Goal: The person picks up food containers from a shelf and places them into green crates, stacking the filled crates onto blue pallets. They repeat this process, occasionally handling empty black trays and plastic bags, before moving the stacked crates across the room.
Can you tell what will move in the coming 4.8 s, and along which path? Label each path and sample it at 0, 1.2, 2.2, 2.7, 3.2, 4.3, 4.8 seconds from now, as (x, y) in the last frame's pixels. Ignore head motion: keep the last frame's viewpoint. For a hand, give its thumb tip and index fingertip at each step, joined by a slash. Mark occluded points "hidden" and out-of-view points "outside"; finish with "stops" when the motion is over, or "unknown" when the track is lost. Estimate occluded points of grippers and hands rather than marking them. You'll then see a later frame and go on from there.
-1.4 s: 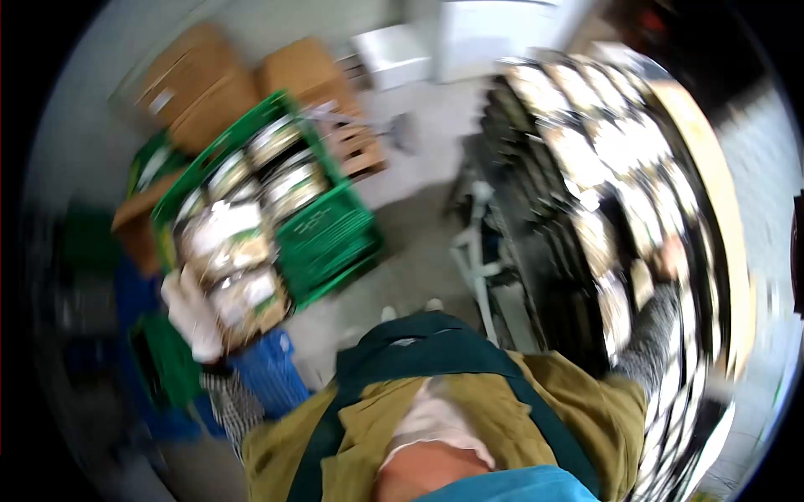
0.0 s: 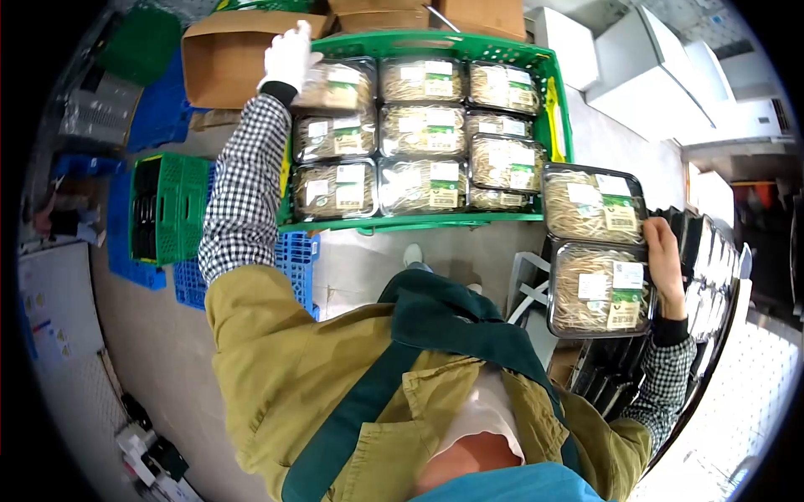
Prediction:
black food container with clear lid: (334, 85) (337, 85) (480, 72) (451, 63) (419, 57) stops
black food container with clear lid: (593, 203) (533, 147) (422, 115) stops
black food container with clear lid: hidden hidden hidden hidden (694, 308) (516, 78) (515, 73)
black food container with clear lid: hidden hidden hidden (677, 302) (668, 304) (508, 161) (500, 136)
black food container with clear lid: hidden hidden hidden (714, 258) (713, 258) (192, 313) (271, 295)
black food container with clear lid: hidden hidden hidden (717, 268) (693, 251) (248, 355) (311, 354)
left hand: (315, 47)/(301, 24) (345, 106)/(344, 94) (524, 93)/(546, 65) (670, 155)/(681, 143) (719, 236)/(713, 225) (176, 366)/(169, 363) (231, 348)/(223, 343)
right hand: (649, 224)/(644, 228) (548, 105)/(559, 110) (611, 298)/(618, 287) (682, 350)/(676, 352) (691, 336)/(684, 339) (479, 95)/(461, 88) (510, 157)/(495, 103)

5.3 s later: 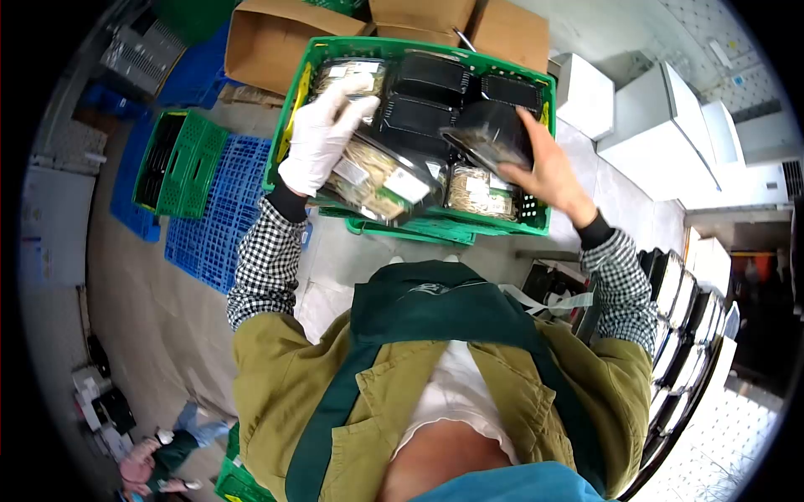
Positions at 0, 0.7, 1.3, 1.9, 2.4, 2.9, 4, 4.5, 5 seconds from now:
black food container with clear lid: (490, 136) (442, 212) stops
black food container with clear lid: (377, 179) (418, 173) stops
black food container with clear lid: hidden hidden (729, 339) (716, 326) (769, 322) (542, 234) (242, 220) (278, 169) (292, 189)
black food container with clear lid: hidden hidden (719, 332) (699, 317) (757, 316) (472, 276) (277, 288) (274, 269) (327, 292)
black food container with clear lid: hidden hidden (683, 411) (669, 415) (667, 369) (691, 343) (257, 130) stops
black food container with clear lid: hidden hidden (698, 371) (698, 371) (686, 367) (716, 298) (268, 77) stops
left hand: (367, 102)/(368, 80) (391, 204)/(392, 196) (701, 266)/(715, 241) (718, 298)/(714, 289) (770, 272)/(772, 262) (508, 187)/(499, 170) (245, 259)/(217, 241) (250, 237)/(226, 212) (306, 240)/(292, 207)
right hand: (502, 171)/(517, 113) (556, 258)/(562, 243) (669, 432)/(661, 438) (666, 441)/(662, 443) (665, 396)/(669, 395) (728, 308)/(738, 306) (317, 191)/(305, 150) (341, 178)/(334, 173) (438, 265)/(437, 230)

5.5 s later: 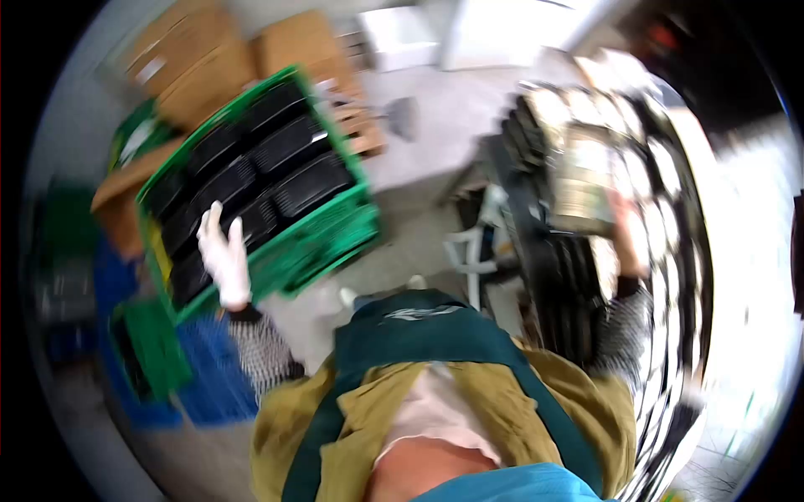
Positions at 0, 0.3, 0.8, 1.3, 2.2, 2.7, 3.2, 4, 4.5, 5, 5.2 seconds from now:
green plastic crate: (249, 191) (249, 191) (249, 191) (272, 183) (260, 180) (202, 250) (159, 313) (110, 349) (116, 348) (130, 337) (127, 340)
black food container with clear lid: (214, 146) (214, 146) (214, 146) (214, 146) (218, 143) (151, 220) (112, 309) (75, 347) (94, 351) (111, 344) (109, 345)
black food container with clear lid: (229, 183) (229, 183) (229, 183) (229, 183) (232, 181) (171, 258) (131, 334) (84, 354) (98, 352) (116, 342) (114, 343)
black food container with clear lid: (273, 107) (273, 107) (273, 107) (273, 107) (253, 118) (168, 193) (105, 297) (60, 331) (77, 333) (96, 328) (96, 332)
black food container with clear lid: (289, 144) (289, 144) (289, 144) (289, 144) (286, 144) (209, 214) (130, 301) (68, 329) (82, 328) (100, 322) (101, 325)
black food container with clear lid: (310, 184) (310, 184) (310, 184) (310, 184) (317, 178) (221, 250) (155, 317) (75, 332) (84, 324) (103, 315) (104, 318)
black food container with clear lid: (251, 222) (251, 222) (251, 222) (251, 222) (270, 210) (214, 277) (160, 344) (94, 359) (101, 351) (118, 337) (117, 340)
black food container with clear lid: (191, 276) (200, 267) (194, 272) (185, 284) (212, 254) (181, 320) (161, 381) (118, 402) (123, 388) (139, 367) (136, 366)
black food container with clear lid: (180, 230) (180, 230) (180, 230) (180, 230) (201, 209) (161, 273) (137, 351) (101, 389) (114, 383) (130, 368) (128, 369)
black food container with clear lid: (165, 195) (165, 195) (165, 195) (165, 195) (178, 182) (131, 258) (114, 341) (89, 383) (108, 383) (125, 373) (123, 375)
left hand: (237, 225)/(219, 206) (217, 255)/(202, 254) (217, 263)/(214, 262) (197, 355)/(184, 344) (173, 244)/(175, 247) (137, 315)/(146, 317) (131, 390)/(138, 389) (99, 418)/(104, 417) (116, 403)/(121, 403) (131, 389)/(136, 391) (131, 391)/(133, 400)
right hand: (597, 220)/(597, 199) (670, 230)/(677, 212) (483, 151)/(480, 140) (338, 117)/(342, 103) (326, 94)/(341, 109) (258, 141)/(291, 155) (142, 224)/(156, 229) (73, 277)/(77, 273) (85, 290)/(88, 287) (104, 290)/(106, 282) (106, 283)/(105, 278)

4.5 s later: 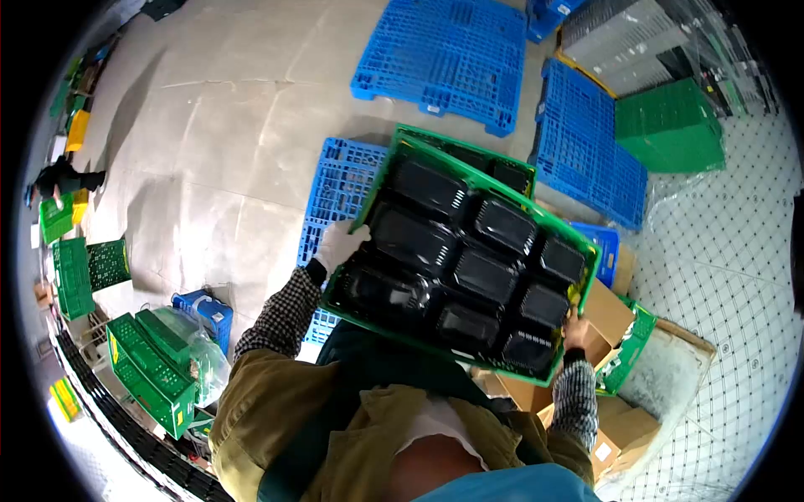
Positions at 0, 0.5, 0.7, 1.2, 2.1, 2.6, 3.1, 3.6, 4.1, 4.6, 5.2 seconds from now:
green plastic crate: (462, 261) (471, 195) (470, 188) (467, 192) (476, 180) stops
green folding crate: hidden hidden hidden hidden hidden (435, 498) (424, 495) (419, 501) (423, 491) (429, 493) (404, 490)
black food container with clear lid: (505, 226) (492, 158) (495, 156) (492, 154) (496, 156) hidden hidden hidden hidden hidden hidden
black food container with clear lid: (485, 274) (483, 194) (484, 192) (485, 192) (484, 191) hidden hidden hidden hidden hidden hidden
black food container with clear lid: (562, 260) (539, 169) (538, 168) (529, 171) (549, 178) hidden hidden hidden hidden hidden hidden
black food container with clear lid: (544, 305) (534, 205) (531, 203) (523, 206) (539, 211) hidden hidden hidden hidden hidden hidden
black food container with clear lid: (528, 350) (530, 241) (526, 238) (517, 243) (530, 248) hidden hidden hidden hidden hidden hidden
black food container with clear lid: (467, 326) (480, 235) (479, 232) (478, 232) (476, 232) hidden hidden hidden hidden hidden hidden
black food container with clear lid: (383, 295) (413, 223) (419, 223) (425, 215) (407, 214) hidden hidden hidden hidden hidden hidden
black food container with clear lid: (412, 238) (427, 182) (429, 178) (431, 173) (423, 173) hidden hidden hidden hidden hidden hidden
black food container with clear lid: (430, 186) (431, 141) (432, 137) (432, 134) (435, 133) hidden hidden hidden hidden hidden hidden
left hand: (368, 229)/(362, 234) (392, 178)/(383, 179) (384, 198)/(368, 178) (375, 222)/(361, 207) (371, 216)/(351, 199) (407, 324)/(407, 316) (408, 412)/(410, 409) (396, 477)/(405, 473) (420, 484)/(426, 481) (391, 501)/(398, 497) (304, 467)/(304, 460)
right hand: (575, 303)/(569, 313) (560, 213)/(562, 221) (560, 234)/(566, 231) (554, 241)/(562, 243) (519, 333)/(521, 328) (361, 475)/(357, 471) (412, 488)/(421, 490) (427, 494)/(432, 492) outside outside (387, 482)/(392, 479)

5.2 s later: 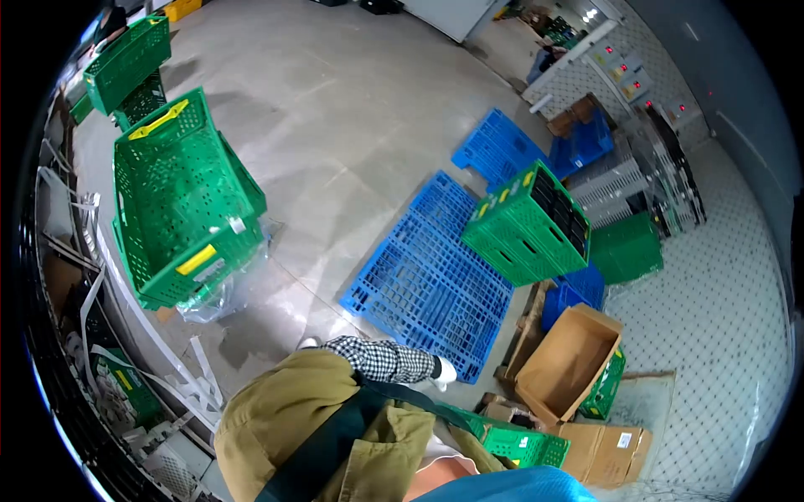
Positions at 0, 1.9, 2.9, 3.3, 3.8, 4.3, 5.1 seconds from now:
left hand: (442, 392)/(440, 383) (345, 42)/(346, 45) (397, 16)/(395, 17) (404, 22)/(403, 23) (405, 20)/(403, 23) (423, 28)/(419, 31) (416, 115)/(414, 118)
right hand: (496, 446)/(498, 445) (419, 84)/(421, 84) outside outside (481, 15)/(483, 16) (430, 64)/(428, 67) outside

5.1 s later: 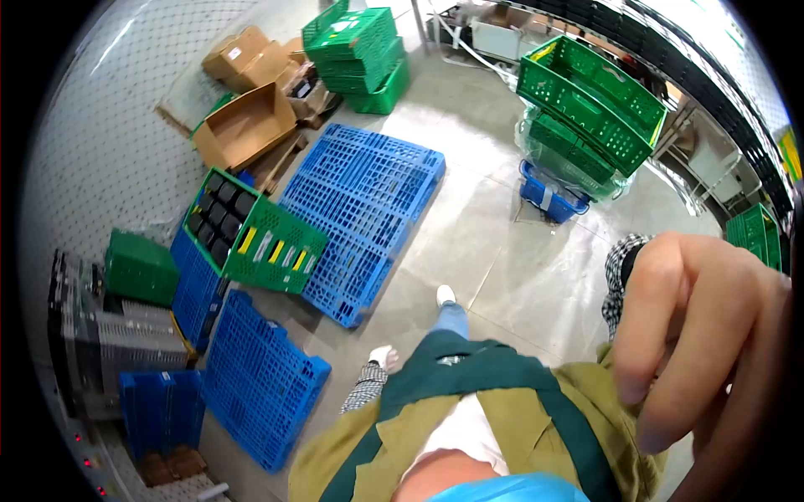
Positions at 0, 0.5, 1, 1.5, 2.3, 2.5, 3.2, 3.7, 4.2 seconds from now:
left hand: (391, 344)/(393, 345) (398, 175)/(401, 178) (419, 97)/(420, 101) (357, 48)/(353, 50) (326, 23)/(323, 26) (331, 25)/(331, 28) (343, 30)/(338, 36) (320, 23)/(312, 27) (342, 19)/(328, 20)
right hand: (680, 451)/(696, 459) outside outside outside (349, 20)/(351, 20) (353, 2)/(357, 2) (357, 22)/(356, 20) outside (355, 23)/(350, 24)

